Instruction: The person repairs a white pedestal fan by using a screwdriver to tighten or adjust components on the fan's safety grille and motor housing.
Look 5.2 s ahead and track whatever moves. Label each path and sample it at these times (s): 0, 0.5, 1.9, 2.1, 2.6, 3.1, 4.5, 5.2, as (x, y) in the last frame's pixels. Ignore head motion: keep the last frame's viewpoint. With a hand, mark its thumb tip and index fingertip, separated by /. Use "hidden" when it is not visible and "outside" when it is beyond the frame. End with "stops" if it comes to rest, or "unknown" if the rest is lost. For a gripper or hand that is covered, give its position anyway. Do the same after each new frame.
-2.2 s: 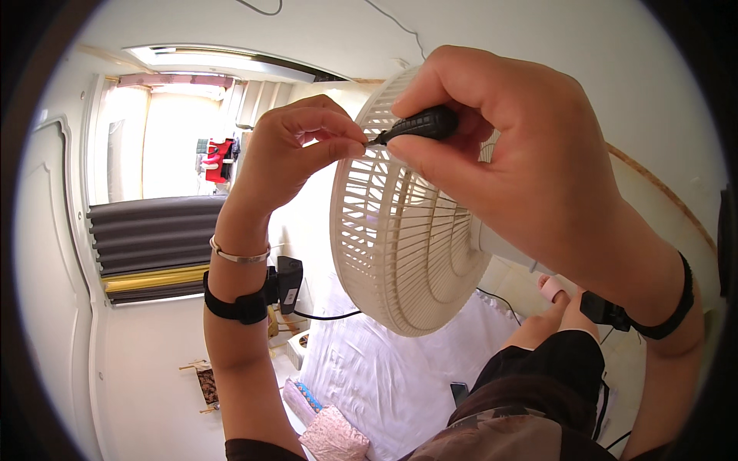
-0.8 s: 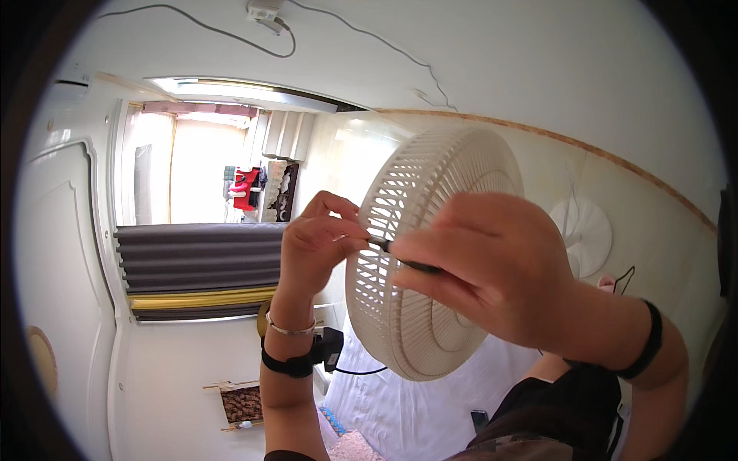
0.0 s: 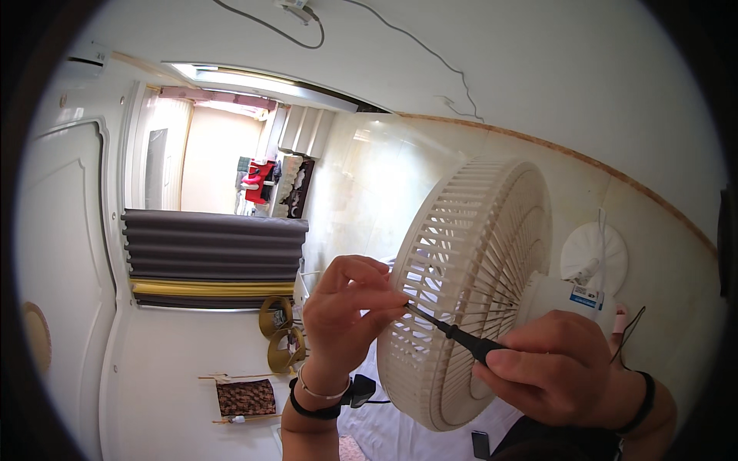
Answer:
black-handled screwdriver: (467, 340) (500, 356) (585, 256) (666, 282) (607, 335) (575, 342) (542, 211) (516, 287)
left hand: (402, 323)/(400, 307) (383, 327)/(377, 303) (374, 314)/(368, 289) (401, 324)/(394, 300) (437, 323)/(427, 308) (494, 364)/(491, 358) (520, 284)/(522, 282) (506, 302)/(507, 300)
right hand: (471, 373)/(490, 362) (511, 399)/(532, 387) (657, 208)/(665, 200) (620, 276)/(631, 276) (585, 343)/(591, 336) (565, 346)/(564, 345) (540, 220)/(544, 217) (508, 297)/(511, 300)

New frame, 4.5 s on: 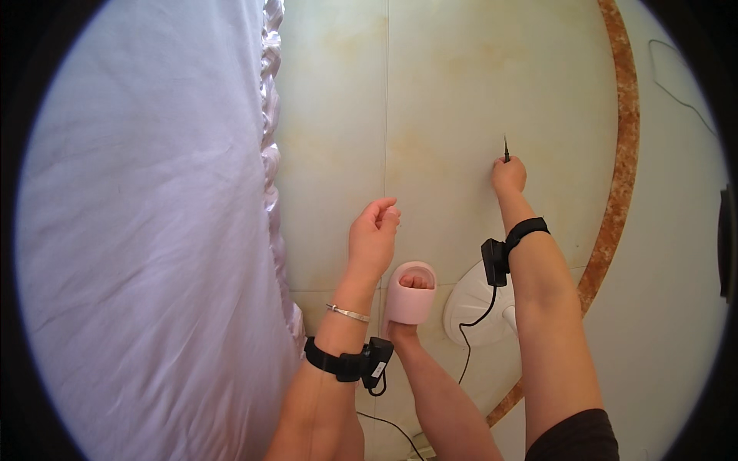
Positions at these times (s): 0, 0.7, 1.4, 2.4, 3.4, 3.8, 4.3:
black-handled screwdriver: (506, 157) (513, 390) hidden hidden hidden hidden hidden
left hand: (386, 203)/(387, 196) (455, 420)/(453, 397) unknown
right hand: (490, 157)/(494, 160) (465, 390)/(452, 397) unknown

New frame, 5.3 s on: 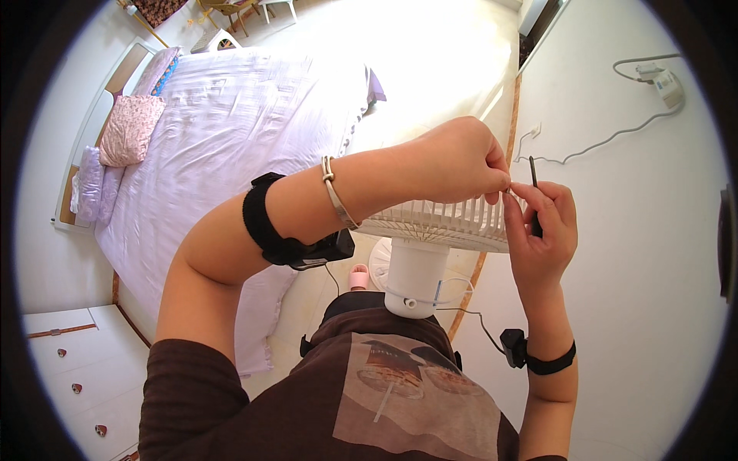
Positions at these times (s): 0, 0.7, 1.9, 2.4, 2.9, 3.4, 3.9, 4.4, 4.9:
black-handled screwdriver: (536, 212) (520, 211) (516, 214) (514, 202) (515, 186) (507, 168) (561, 201) (526, 262) (517, 271)
white pedestal fan: (427, 217) (427, 217) (426, 210) (427, 206) (433, 203) (437, 204) (450, 205) (453, 210) (448, 216)
small metal screw: (509, 190) hidden hidden hidden hidden hidden (539, 201) hidden hidden
left hand: (498, 184)/(486, 191) (478, 165)/(469, 163) (475, 182)/(472, 184) (478, 174)/(471, 179) (481, 165)/(473, 173) (473, 162)/(465, 172) (479, 156)/(472, 169) (478, 146)/(476, 160) (410, 221)/(471, 141)
right hand: (501, 197)/(508, 185) (492, 203)/(495, 194) (493, 200)/(496, 200) (496, 193)/(498, 197) (499, 177)/(501, 184) (496, 170)/(498, 173) (534, 201)/(535, 200) (507, 258)/(510, 253) (501, 260)/(502, 258)

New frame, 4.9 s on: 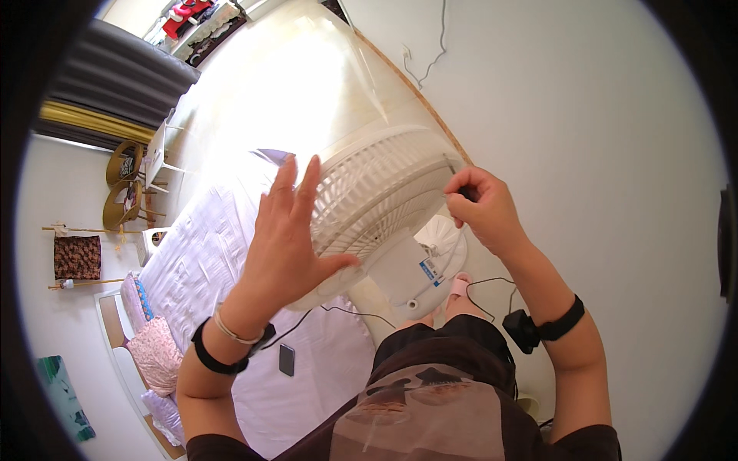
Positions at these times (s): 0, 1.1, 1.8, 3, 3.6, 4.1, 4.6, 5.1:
black-handled screwdriver: (465, 189) (418, 137) (293, 107) (267, 100) (263, 103) (258, 97) (258, 99) (264, 101)
white pedestal fan: (369, 210) (348, 182) (306, 180) (267, 159) (268, 161) (269, 163) (262, 159) (265, 157)
left hand: (338, 252)/(303, 153) (313, 209)/(302, 129) (305, 175)/(289, 148) (268, 149)/(272, 137) stops
right hand: (442, 196)/(441, 193) (394, 154)/(396, 150) (285, 125)/(288, 120) (267, 116)/(266, 110) (264, 117)/(264, 111) (262, 110)/(260, 106) (262, 112)/(258, 107) (266, 114)/(266, 112)

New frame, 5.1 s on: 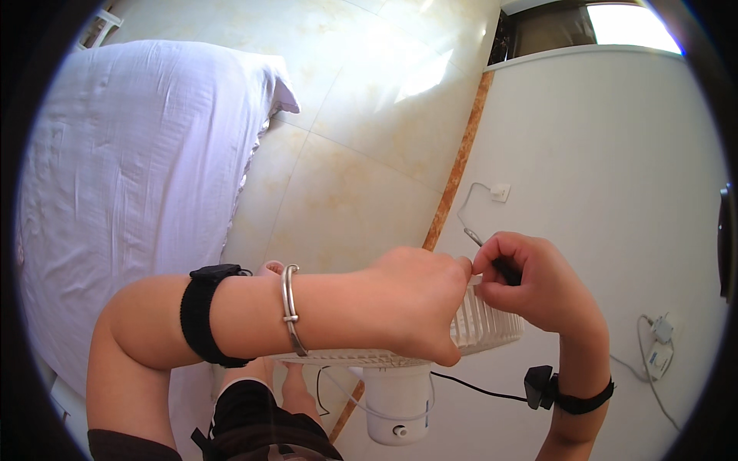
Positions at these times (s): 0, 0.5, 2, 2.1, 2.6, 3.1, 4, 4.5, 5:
black-handled screwdriver: (500, 264) (496, 254) (479, 220) (478, 221) (511, 233) (490, 236) (481, 255) (479, 311) (491, 317)
white pedestal fan: (404, 328) (403, 319) (403, 302) (403, 304) (426, 286) (413, 298) (406, 313) (403, 315) (403, 322)
small metal screw: hidden (468, 272) hidden hidden (483, 244) (454, 252) (448, 264) (443, 281) (446, 287)
left hand: (433, 345)/(432, 286) (434, 332)/(427, 274) (438, 307)/(420, 262) (438, 310)/(420, 265) (452, 257)/(450, 216) (433, 252)/(444, 232) (428, 265)/(432, 257) (423, 275)/(428, 266) (426, 284)/(429, 273)
right hand: (477, 282)/(479, 274) (474, 263)/(478, 264) (459, 220)/(453, 222) (459, 221)/(454, 221) (480, 233)/(485, 221) (453, 247)/(469, 223) (455, 255)/(460, 235) (468, 304)/(468, 283) (477, 311)/(488, 310)

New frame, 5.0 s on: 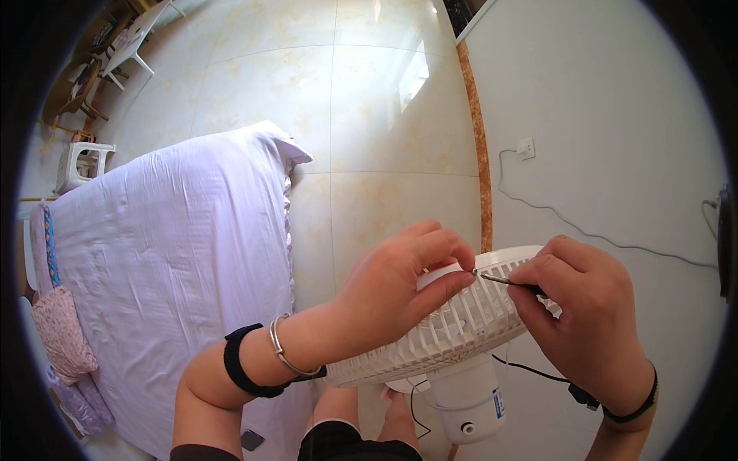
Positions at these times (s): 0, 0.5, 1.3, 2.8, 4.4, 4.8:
black-handled screwdriver: (530, 288) (514, 292) (496, 287) (461, 285) (469, 405) (416, 360)
white pedestal fan: (444, 323) (437, 331) (424, 335) (412, 331) (401, 351) (387, 347)
small metal screw: (475, 273) (475, 282) (463, 280) (449, 282) hidden hidden
left hand: (455, 278)/(455, 265) (452, 283)/(452, 272) (442, 283)/(442, 272) (426, 272)/(433, 264) (359, 278)/(381, 276) (330, 270)/(357, 270)
right hand: (515, 287)/(523, 282) (515, 295)/(524, 295) (500, 303)/(491, 276) (475, 305)/(468, 287) (447, 389)/(450, 387) (389, 354)/(394, 351)

